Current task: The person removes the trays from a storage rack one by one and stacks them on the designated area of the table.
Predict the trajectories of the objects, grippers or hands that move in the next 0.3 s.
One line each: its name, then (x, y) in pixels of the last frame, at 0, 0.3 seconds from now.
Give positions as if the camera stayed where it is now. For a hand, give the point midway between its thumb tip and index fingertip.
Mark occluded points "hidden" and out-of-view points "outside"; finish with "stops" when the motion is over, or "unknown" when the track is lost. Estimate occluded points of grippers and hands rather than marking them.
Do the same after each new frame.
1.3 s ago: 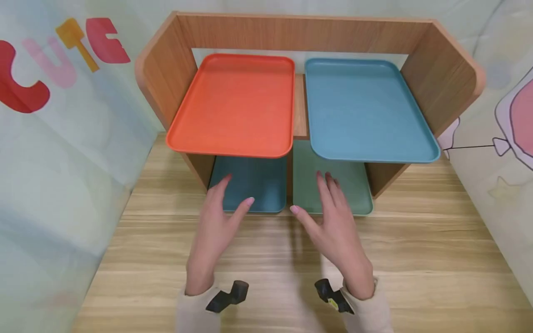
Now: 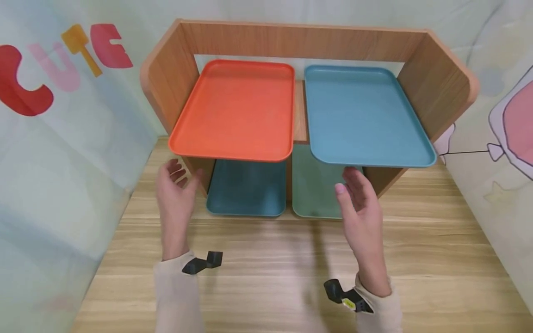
right hand: (333, 176) (345, 172)

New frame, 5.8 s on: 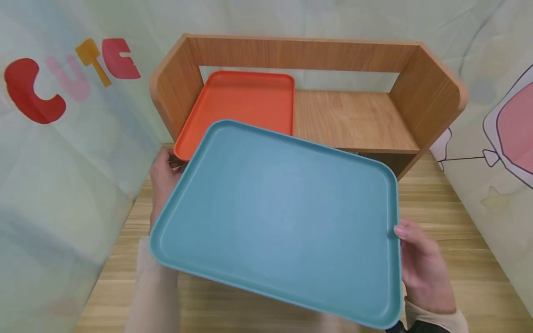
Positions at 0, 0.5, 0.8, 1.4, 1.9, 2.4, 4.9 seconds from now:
large light blue tray: (286, 217) (281, 236) (279, 251) (279, 263) (282, 269) (286, 271) (282, 279)
right hand: (378, 228) (372, 236) (369, 242) (362, 248) (360, 253) (358, 256) (330, 271)

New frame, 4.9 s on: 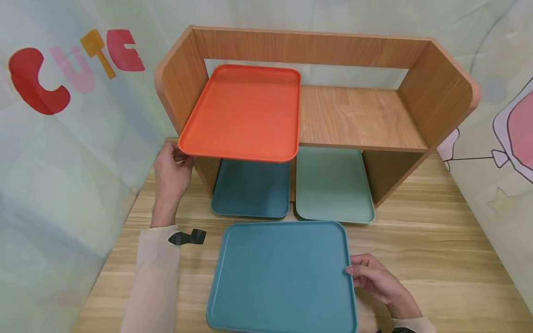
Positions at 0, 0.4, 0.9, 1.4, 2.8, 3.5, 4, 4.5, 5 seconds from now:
right hand: (333, 269) (333, 270) (332, 272) (332, 273) (333, 275) (331, 275) (334, 238) (323, 210) (308, 191)

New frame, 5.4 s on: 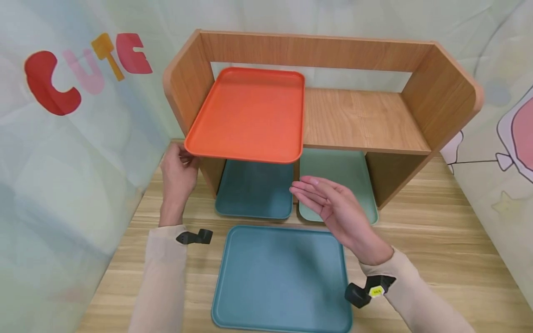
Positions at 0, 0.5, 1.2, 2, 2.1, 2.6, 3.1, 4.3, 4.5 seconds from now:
orange tray: (252, 113) (252, 113) (252, 114) (256, 118) (258, 119) (264, 134) (269, 149) (271, 178) (271, 184)
right hand: (297, 179) (289, 164) (282, 152) (288, 155) (290, 158) (307, 177) (327, 194) (349, 207) (350, 208)

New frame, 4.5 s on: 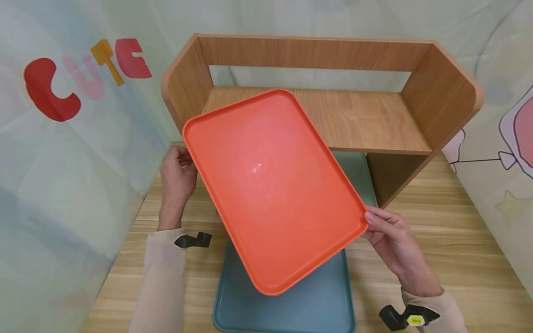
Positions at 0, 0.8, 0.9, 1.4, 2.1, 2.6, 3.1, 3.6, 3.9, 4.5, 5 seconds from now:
orange tray: (271, 186) (267, 214) (265, 220) (261, 241) (268, 260) (276, 267) (278, 276) (282, 278) stops
right hand: (351, 210) (346, 218) (344, 219) (339, 228) (338, 237) (337, 238) (332, 239) (328, 236) (327, 236) (324, 237) (324, 240)

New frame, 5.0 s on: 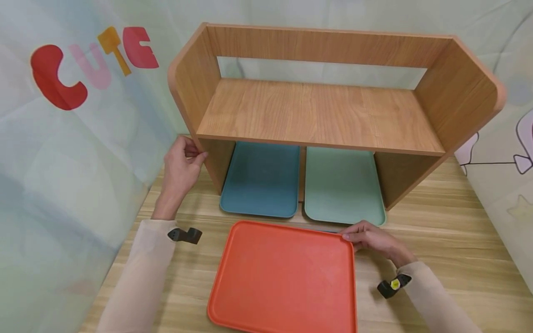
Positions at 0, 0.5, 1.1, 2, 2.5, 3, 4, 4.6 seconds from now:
right hand: (328, 238) (329, 239) (328, 236) (328, 231) (329, 231) (336, 232) (350, 224) (350, 220)

